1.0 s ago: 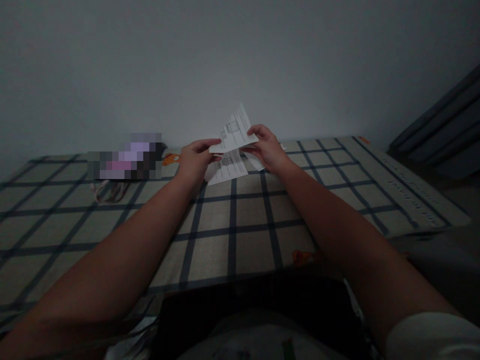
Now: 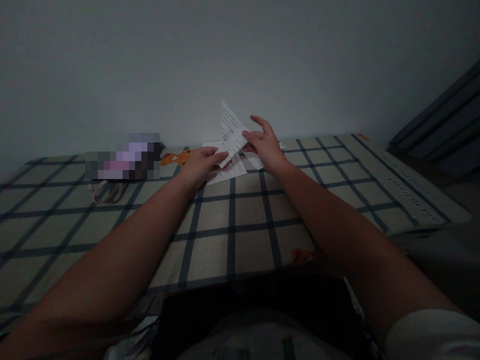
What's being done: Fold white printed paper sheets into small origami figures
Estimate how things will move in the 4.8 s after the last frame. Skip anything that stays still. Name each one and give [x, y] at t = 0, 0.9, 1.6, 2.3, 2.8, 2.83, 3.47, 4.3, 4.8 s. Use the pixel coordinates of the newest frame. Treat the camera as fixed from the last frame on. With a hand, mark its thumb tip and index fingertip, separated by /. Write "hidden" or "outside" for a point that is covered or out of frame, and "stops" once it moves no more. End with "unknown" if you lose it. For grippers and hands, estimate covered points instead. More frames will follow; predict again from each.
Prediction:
partly folded white printed paper: [233, 134] [226, 144] [226, 149] [225, 149] [226, 150] [226, 150] [227, 150] [223, 147] [221, 146]
left hand: [229, 154]/[228, 156] [233, 158]/[224, 166] [235, 162]/[230, 168] [235, 163]/[231, 166] [235, 164]/[230, 168] [236, 164]/[230, 169] [235, 165]/[232, 168] [234, 160]/[233, 158] [231, 157]/[230, 157]
right hand: [242, 131]/[247, 121] [234, 140]/[238, 143] [235, 138]/[237, 142] [238, 135]/[237, 141] [238, 140]/[239, 141] [238, 139]/[239, 141] [239, 138]/[238, 141] [235, 145]/[235, 148] [233, 149]/[233, 152]

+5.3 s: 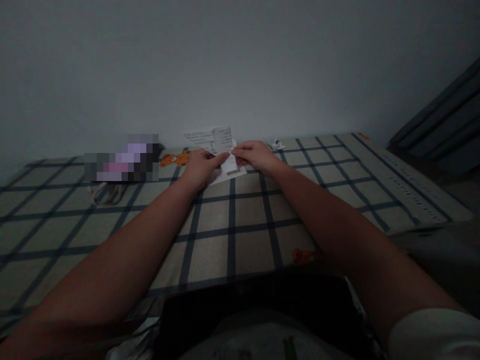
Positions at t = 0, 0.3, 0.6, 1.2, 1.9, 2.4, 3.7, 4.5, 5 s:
partly folded white printed paper: [217, 143] [214, 140] [214, 140] [212, 139] [207, 138] [205, 136] [217, 143] [226, 150] [229, 153]
right hand: [231, 152]/[232, 154] [231, 152]/[230, 155] [230, 152]/[232, 156] [230, 154]/[234, 158] [229, 155]/[235, 162] [229, 157]/[234, 160] [231, 153]/[238, 156] [235, 141]/[239, 148] [235, 140]/[235, 145]

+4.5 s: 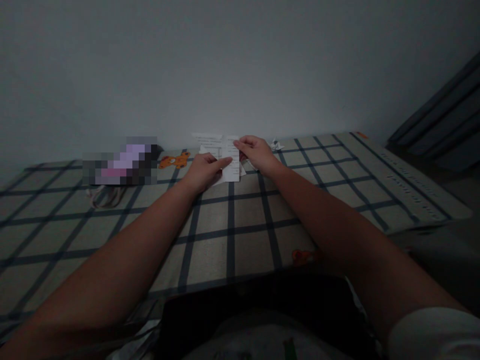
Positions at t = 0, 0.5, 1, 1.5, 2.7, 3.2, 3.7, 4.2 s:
partly folded white printed paper: [224, 151] [227, 154] [229, 155] [227, 153] [219, 146] [218, 146] [213, 142] [205, 139]
left hand: [231, 158]/[229, 160] [226, 151]/[222, 163] [228, 152]/[225, 163] [225, 152]/[225, 161] [225, 152]/[224, 150] [226, 153]/[223, 151] [222, 149]/[220, 148] [217, 146]/[214, 147]

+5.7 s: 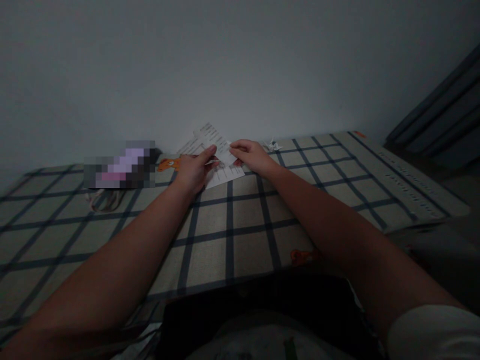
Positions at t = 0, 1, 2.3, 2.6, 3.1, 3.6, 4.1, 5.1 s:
partly folded white printed paper: [209, 142] [227, 164] [227, 186] [231, 176] [224, 175] [230, 178] [233, 182] [213, 169]
left hand: [216, 147]/[214, 146] [226, 162]/[231, 153] [229, 163]/[230, 162] [221, 161]/[227, 158] [219, 152]/[216, 156] [222, 155]/[223, 156] [226, 160]/[223, 161] unknown
right hand: [230, 151]/[228, 150] [238, 137]/[234, 139] [225, 159]/[225, 158] [227, 153]/[226, 154] [225, 146]/[224, 153] [227, 158]/[229, 162] [228, 159]/[231, 164] [229, 160]/[232, 165]

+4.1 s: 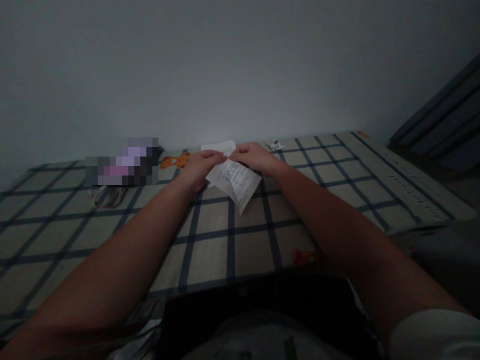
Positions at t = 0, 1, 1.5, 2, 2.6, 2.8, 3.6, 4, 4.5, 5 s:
partly folded white printed paper: [235, 181] [215, 167] [203, 166] [220, 162] [225, 164] [227, 167] [216, 178] [223, 175] [231, 182] [230, 186]
right hand: [230, 158]/[234, 162] [232, 158]/[235, 164] [235, 150]/[237, 158] [231, 148]/[233, 152] [231, 148]/[233, 149] [232, 142]/[236, 149] [231, 148]/[229, 148] [231, 148]/[233, 149] [229, 154]/[229, 154] [228, 157]/[228, 159]

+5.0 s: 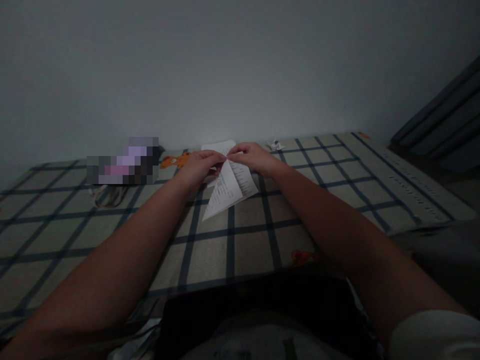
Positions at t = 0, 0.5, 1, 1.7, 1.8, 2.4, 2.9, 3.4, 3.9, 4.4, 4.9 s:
partly folded white printed paper: [230, 186] [230, 182] [228, 182] [228, 179] [228, 179] [227, 175] [228, 177] [229, 174] [229, 170] [228, 169] [227, 165]

